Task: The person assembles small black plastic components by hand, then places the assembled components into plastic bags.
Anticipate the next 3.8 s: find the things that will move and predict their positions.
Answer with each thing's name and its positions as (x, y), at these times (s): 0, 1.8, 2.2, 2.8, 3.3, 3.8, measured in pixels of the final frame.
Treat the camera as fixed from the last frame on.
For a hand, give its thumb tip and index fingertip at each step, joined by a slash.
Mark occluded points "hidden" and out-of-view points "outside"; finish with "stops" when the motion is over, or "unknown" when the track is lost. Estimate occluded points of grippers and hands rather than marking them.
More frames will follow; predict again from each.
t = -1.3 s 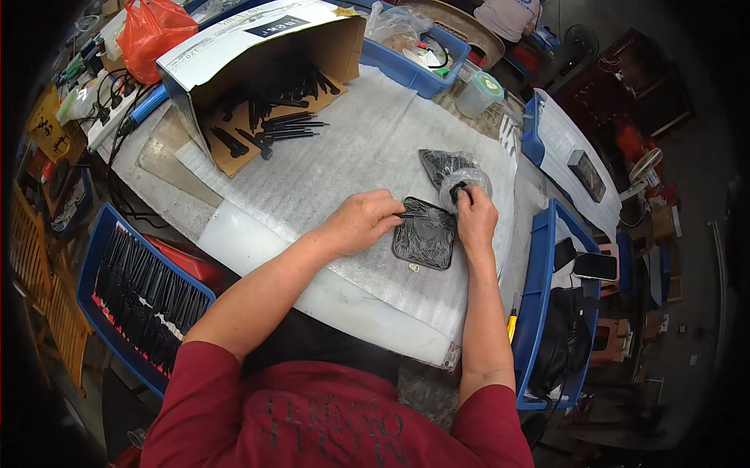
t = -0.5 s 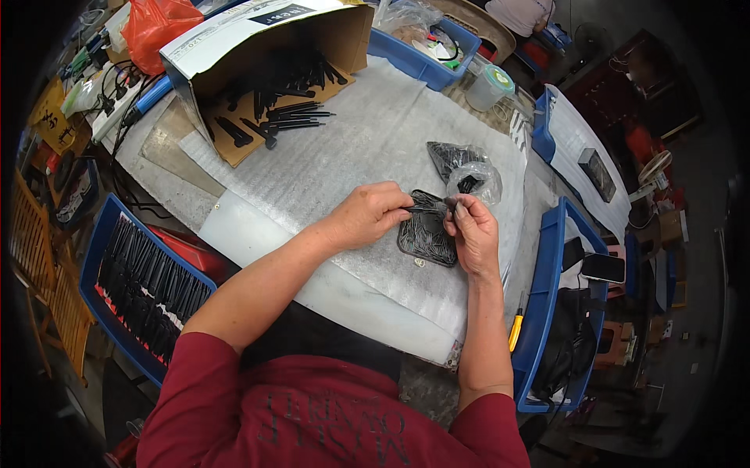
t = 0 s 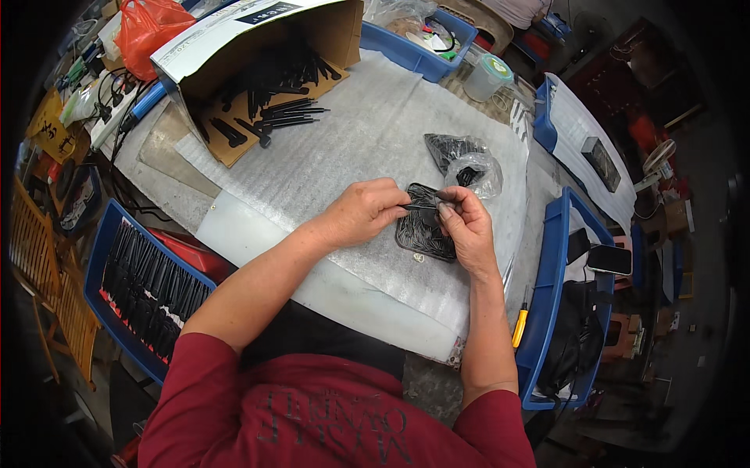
small black plastic tip: (442, 204) (424, 215) hidden hidden hidden hidden
right hand: (443, 207)/(441, 194) (428, 214)/(428, 216) stops

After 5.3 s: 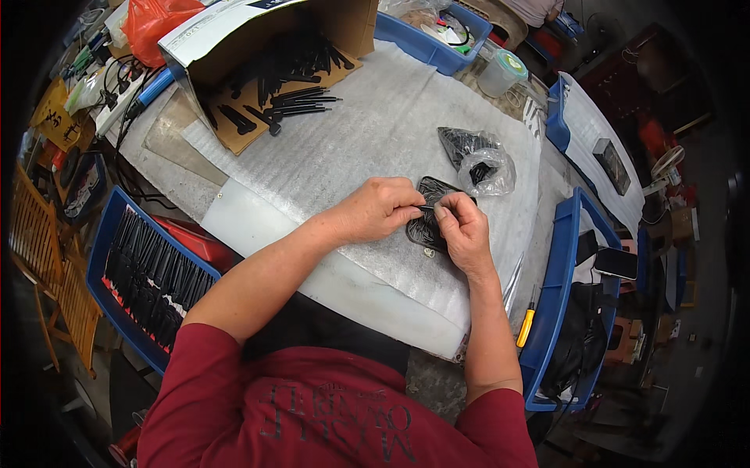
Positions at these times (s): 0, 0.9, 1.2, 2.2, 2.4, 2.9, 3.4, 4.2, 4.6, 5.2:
black plastic stick: (425, 208) (426, 209) (428, 208) (444, 196) (396, 191) (160, 247) (121, 261) (133, 224) hidden hidden
left hand: (417, 213)/(420, 203) (419, 214)/(422, 204) (419, 214)/(423, 204) (431, 203)/(423, 199) (384, 204)/(379, 196) (162, 262)/(159, 253) (123, 271)/(120, 265) (134, 235)/(135, 230) (132, 231)/(132, 228) (168, 214)/(164, 201)
right hand: (439, 208)/(440, 210) (440, 209)/(439, 211) (441, 208)/(441, 214) (467, 188)/(459, 190) (475, 185)/(465, 176) (495, 181)/(491, 171) (503, 181)/(500, 169) (508, 187)/(505, 175) (508, 190)/(504, 180) (489, 197)/(483, 191)

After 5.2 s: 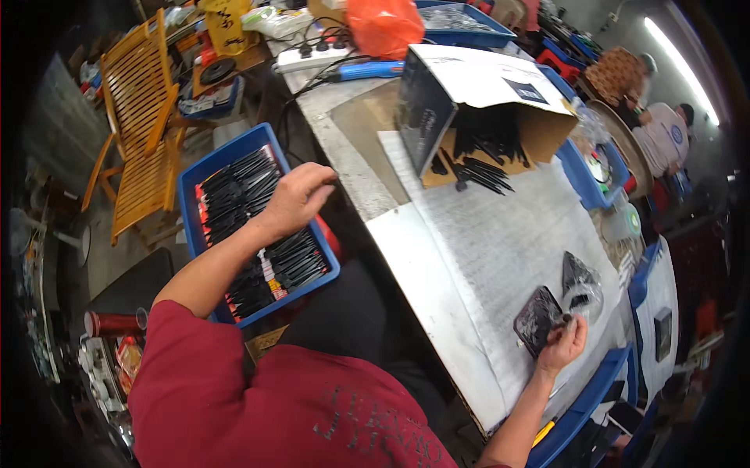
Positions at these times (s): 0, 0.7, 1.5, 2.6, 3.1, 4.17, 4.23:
black plastic stick: hidden (460, 158) (516, 272) (548, 283) (542, 282) (536, 300) (538, 301)
left hand: (329, 188)/(333, 175) (451, 184)/(453, 179) (509, 245)/(512, 247) (545, 288)/(547, 290) (539, 287)/(541, 288) (534, 302)/(536, 303) (533, 304)/(535, 304)
right hand: (574, 320)/(572, 314) (563, 313)/(559, 311) (535, 311)/(539, 302) (562, 310)/(561, 309) (536, 320)/(538, 318) (555, 314)/(555, 307) (560, 314)/(559, 308)

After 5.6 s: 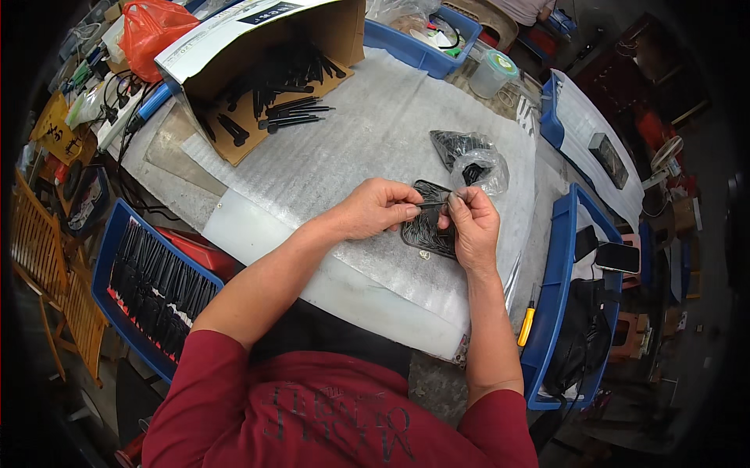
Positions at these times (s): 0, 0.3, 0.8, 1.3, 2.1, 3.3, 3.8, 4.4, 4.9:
small black plastic tip: hidden hidden hidden hidden hidden hidden (481, 178) (458, 193) (455, 195)
right hand: (453, 195)/(452, 198) (453, 195)/(451, 199) (453, 192)/(452, 199) (450, 191)/(445, 196) (458, 189)/(454, 194) (470, 177)/(474, 174) (481, 180)/(483, 181) (464, 191)/(461, 191) (463, 193)/(462, 189)

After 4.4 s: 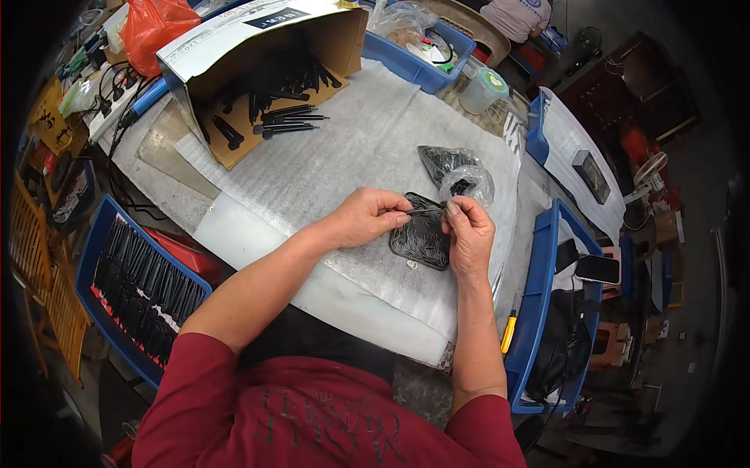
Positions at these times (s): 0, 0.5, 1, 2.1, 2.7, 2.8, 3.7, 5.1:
small black plastic tip: (445, 206) (442, 208) (440, 207) (427, 217) hidden hidden hidden hidden
right hand: (451, 204)/(448, 203) (449, 206)/(448, 201) (449, 207)/(448, 202) (435, 215)/(435, 211) (435, 217)/(433, 214) stops

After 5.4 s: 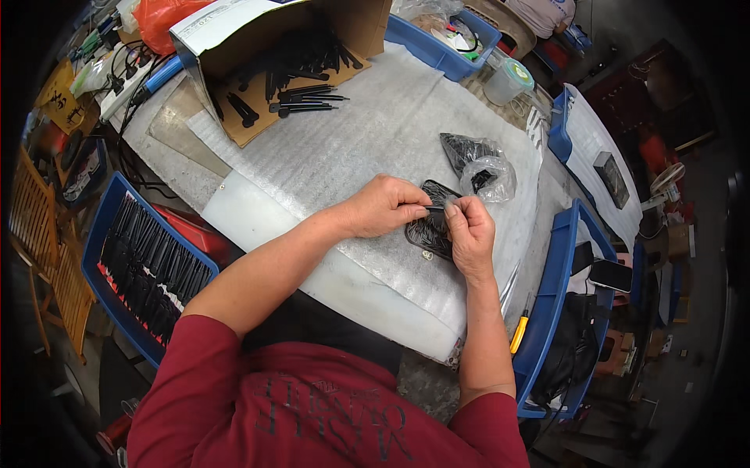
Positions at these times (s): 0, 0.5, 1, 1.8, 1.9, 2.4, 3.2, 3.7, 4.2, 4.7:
black plastic stick: (431, 207) (433, 207) (442, 194) (321, 228) (253, 236) (119, 259) (123, 232) (136, 212) hidden hidden
left hand: (424, 215)/(427, 207) (424, 215)/(428, 208) (433, 211)/(434, 205) (312, 241)/(310, 230) (250, 248)/(246, 236) (126, 261)/(125, 264) (126, 219)/(128, 223) (139, 217)/(135, 213) (138, 218)/(136, 211) (201, 210)/(201, 192)
right hand: (448, 206)/(448, 210) (451, 207)/(448, 208) (462, 199)/(462, 208) (481, 188)/(472, 182) (484, 188)/(476, 182) (486, 190)/(479, 185) (495, 195)/(490, 185) (493, 198)/(486, 192) (491, 204)/(484, 198) (471, 205)/(465, 203)

